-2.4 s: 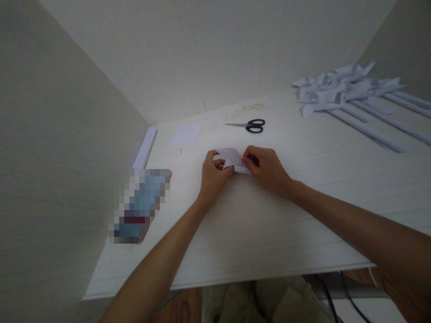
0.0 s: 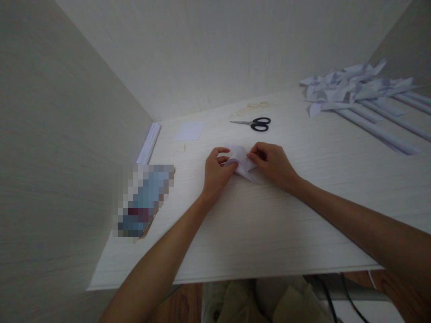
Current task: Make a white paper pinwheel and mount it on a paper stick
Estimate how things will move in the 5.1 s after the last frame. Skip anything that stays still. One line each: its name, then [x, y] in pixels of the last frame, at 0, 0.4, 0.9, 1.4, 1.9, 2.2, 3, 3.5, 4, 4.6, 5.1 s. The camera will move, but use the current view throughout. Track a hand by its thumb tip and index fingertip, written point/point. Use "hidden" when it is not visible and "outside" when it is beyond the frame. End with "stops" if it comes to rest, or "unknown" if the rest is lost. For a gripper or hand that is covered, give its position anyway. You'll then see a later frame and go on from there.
white paper pinwheel: [240, 161] [240, 161] [237, 157] [237, 157] [237, 156] [237, 155] [238, 154] [240, 153] [241, 151] stops

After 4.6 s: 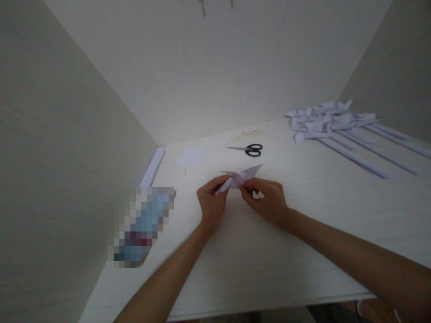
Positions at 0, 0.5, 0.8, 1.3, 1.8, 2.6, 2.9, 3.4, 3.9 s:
left hand: [230, 184]/[230, 177] [228, 185]/[232, 175] [226, 186]/[230, 176] [225, 186]/[230, 175] [226, 187]/[231, 175] [228, 185]/[232, 174] [228, 185]/[232, 175] [230, 194]/[237, 172] [227, 192]/[239, 178]
right hand: [245, 188]/[242, 193] [246, 188]/[243, 193] [245, 187]/[244, 192] [243, 187]/[243, 190] [244, 180]/[243, 183] [243, 181]/[242, 185] [244, 181]/[242, 184] [247, 177]/[245, 180] [251, 175]/[249, 179]

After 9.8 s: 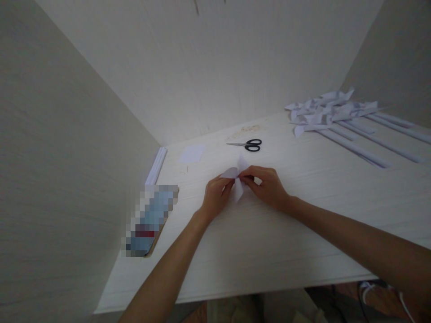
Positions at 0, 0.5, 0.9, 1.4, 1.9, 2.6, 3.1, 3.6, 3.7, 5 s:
white paper pinwheel: [238, 177] [239, 176] [239, 176] [236, 173] [235, 175] [238, 166] [238, 168] [237, 170] [238, 169] [248, 160]
rolled white paper stick: hidden hidden hidden hidden hidden hidden hidden [167, 151] [164, 158] [199, 158]
rolled white paper stick: hidden hidden hidden hidden hidden hidden hidden [165, 150] [161, 150] [190, 159]
rolled white paper stick: hidden hidden hidden hidden hidden hidden hidden [163, 149] [162, 147] [188, 157]
left hand: [232, 182]/[237, 184] [234, 180]/[238, 183] [233, 182]/[238, 184] [231, 178]/[236, 178] [229, 180]/[236, 181] [208, 171]/[209, 173] unknown
right hand: [243, 178]/[239, 180] [243, 177]/[241, 180] [242, 178]/[240, 181] [242, 176]/[242, 177] [242, 177]/[241, 179] [247, 170]/[246, 172] [246, 171]/[245, 174] [245, 172]/[244, 174] [246, 172]/[244, 175] [254, 165]/[253, 167]

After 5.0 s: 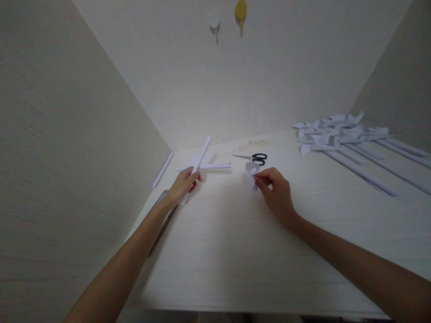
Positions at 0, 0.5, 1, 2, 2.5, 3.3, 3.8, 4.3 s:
rolled white paper stick: [205, 167] [215, 190] [215, 190] [215, 190] [215, 190] [215, 190] [223, 203] [220, 205]
rolled white paper stick: [197, 167] [215, 182] [213, 181] [207, 180] [196, 170] [172, 172] stops
rolled white paper stick: [196, 165] [214, 182] [211, 180] [206, 179] [193, 167] [164, 171] stops
left hand: [201, 173]/[201, 180] [214, 186]/[215, 190] [213, 184]/[213, 185] [216, 185]/[212, 182] [195, 171]/[194, 176] [217, 167]/[210, 174] [226, 181]/[229, 184] [223, 181]/[222, 180]

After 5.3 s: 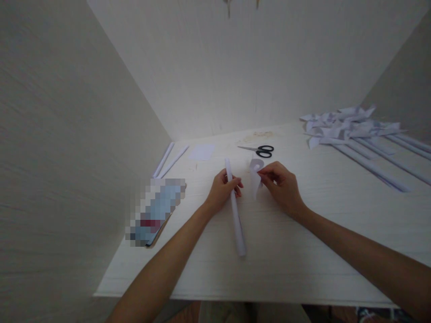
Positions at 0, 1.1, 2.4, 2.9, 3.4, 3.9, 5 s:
rolled white paper stick: [235, 208] [227, 206] [227, 211] [231, 214] [226, 212] [225, 213] [226, 216]
left hand: [241, 179]/[237, 178] [238, 173]/[242, 173] [241, 178]/[240, 175] [236, 176]/[237, 172] [241, 175]/[242, 169] [245, 176]/[247, 173] [248, 178]/[250, 170]

